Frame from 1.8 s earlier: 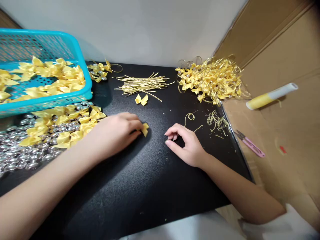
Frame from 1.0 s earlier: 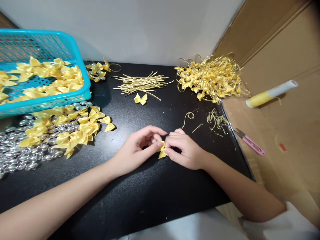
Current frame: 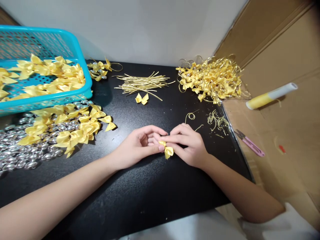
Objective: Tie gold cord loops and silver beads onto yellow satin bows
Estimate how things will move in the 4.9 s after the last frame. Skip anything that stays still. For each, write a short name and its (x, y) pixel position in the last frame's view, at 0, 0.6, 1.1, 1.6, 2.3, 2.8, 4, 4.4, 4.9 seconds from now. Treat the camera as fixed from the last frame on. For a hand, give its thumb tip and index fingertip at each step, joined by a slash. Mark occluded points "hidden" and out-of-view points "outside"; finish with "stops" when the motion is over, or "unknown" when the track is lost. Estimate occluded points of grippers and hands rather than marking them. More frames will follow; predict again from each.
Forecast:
yellow satin bow: (166, 149) (163, 146) (162, 148) (164, 159) (163, 158) (101, 99) stops
yellow satin bow: (142, 99) (142, 99) (142, 99) (142, 99) (142, 99) (142, 99) (161, 145) (163, 147) (163, 148)
left hand: (165, 148)/(167, 137) (158, 145)/(160, 148) (159, 149)/(156, 151) (162, 156)/(151, 161) (164, 155)/(148, 157) (136, 117)/(137, 102) (161, 144)/(161, 144) (159, 146)/(162, 150) (159, 149)/(158, 150)
right hand: (169, 142)/(163, 141) (168, 146)/(170, 149) (166, 146)/(169, 150) (165, 152)/(171, 159) (167, 153)/(172, 158) (171, 142)/(169, 137) (167, 144)/(167, 145) (166, 149)/(171, 149) (166, 151)/(170, 151)

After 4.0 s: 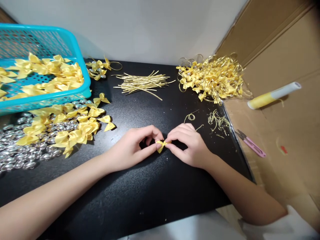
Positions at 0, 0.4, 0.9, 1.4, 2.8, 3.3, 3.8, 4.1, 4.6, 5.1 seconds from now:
yellow satin bow: (161, 145) (162, 148) (162, 148) (160, 153) (165, 153) (160, 149) (147, 125) stops
thin gold cord: (186, 119) (186, 119) (185, 119) (185, 119) (185, 120) (185, 119) (183, 127) (174, 138) (165, 145) (166, 139)
left hand: (161, 145)/(161, 145) (159, 147)/(162, 151) (158, 150)/(158, 150) (160, 151)/(157, 154) (159, 151)/(158, 149) (162, 149)/(159, 149) (149, 127)/(147, 127) (147, 126)/(147, 123) (161, 142)/(161, 127) (168, 145)/(164, 155)
right hand: (167, 145)/(167, 146) (166, 149)/(171, 150) (166, 151)/(170, 152) (165, 151)/(169, 152) (168, 151)/(175, 156) (170, 140)/(172, 143) (192, 115)/(190, 115) (170, 142)/(171, 136) (164, 142)/(166, 145) (167, 139)/(167, 141)

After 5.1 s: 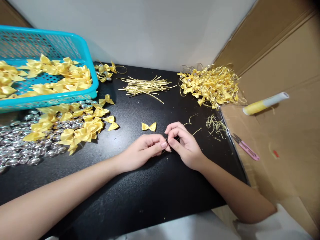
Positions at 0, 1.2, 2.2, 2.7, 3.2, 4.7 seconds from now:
left hand: (169, 145)/(165, 155) (166, 137)/(169, 136) (168, 144)/(165, 151) (165, 141)/(163, 150) (164, 144)/(161, 154) (168, 143)/(169, 150)
right hand: (168, 140)/(168, 141) (172, 139)/(172, 142) (166, 145)/(169, 145) (168, 142)/(171, 145) (168, 139)/(170, 142) (174, 135)/(172, 139)

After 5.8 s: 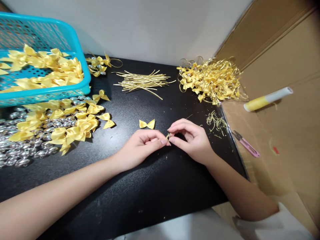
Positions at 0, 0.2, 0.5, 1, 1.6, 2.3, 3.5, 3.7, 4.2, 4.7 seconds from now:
thin gold cord: (169, 137) (168, 137) (169, 137) (168, 138) (169, 139) (171, 135) (169, 143) (167, 145) (166, 139) (167, 136)
right hand: (170, 139)/(169, 134) (169, 137)/(168, 136) (170, 135)/(170, 138) (173, 138)/(175, 126) (172, 145)/(174, 130) (179, 141)/(183, 125) (173, 148)/(176, 132) (172, 148)/(175, 133) (165, 144)/(167, 142) (165, 142)/(166, 142)

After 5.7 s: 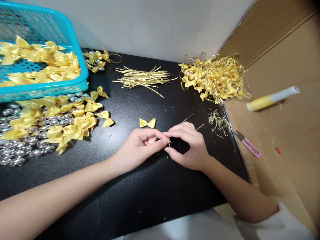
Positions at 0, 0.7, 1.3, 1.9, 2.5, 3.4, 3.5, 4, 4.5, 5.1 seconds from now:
right hand: (166, 146)/(164, 138) (171, 139)/(169, 141) (168, 143)/(169, 141) (167, 149)/(166, 138) (169, 144)/(171, 145) (173, 142)/(175, 141) (173, 142)/(176, 141) (169, 144)/(174, 139) (172, 143)/(177, 139) (174, 143)/(182, 137)

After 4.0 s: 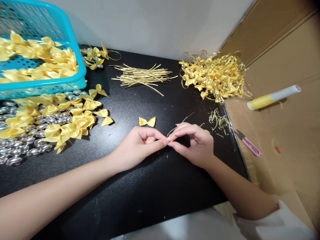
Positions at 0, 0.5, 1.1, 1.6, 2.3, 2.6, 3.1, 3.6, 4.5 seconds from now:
thin gold cord: (169, 135) (169, 135) (168, 135) (168, 134) (168, 136) (168, 136) (168, 140) (167, 141) (169, 136)
right hand: (169, 143)/(174, 138) (172, 142)/(177, 138) (174, 142)/(182, 136) (174, 140)/(189, 135) (174, 143)/(173, 141) (174, 138)/(174, 142) (170, 144)/(170, 147) (174, 143)/(172, 141) (245, 142)/(246, 141)

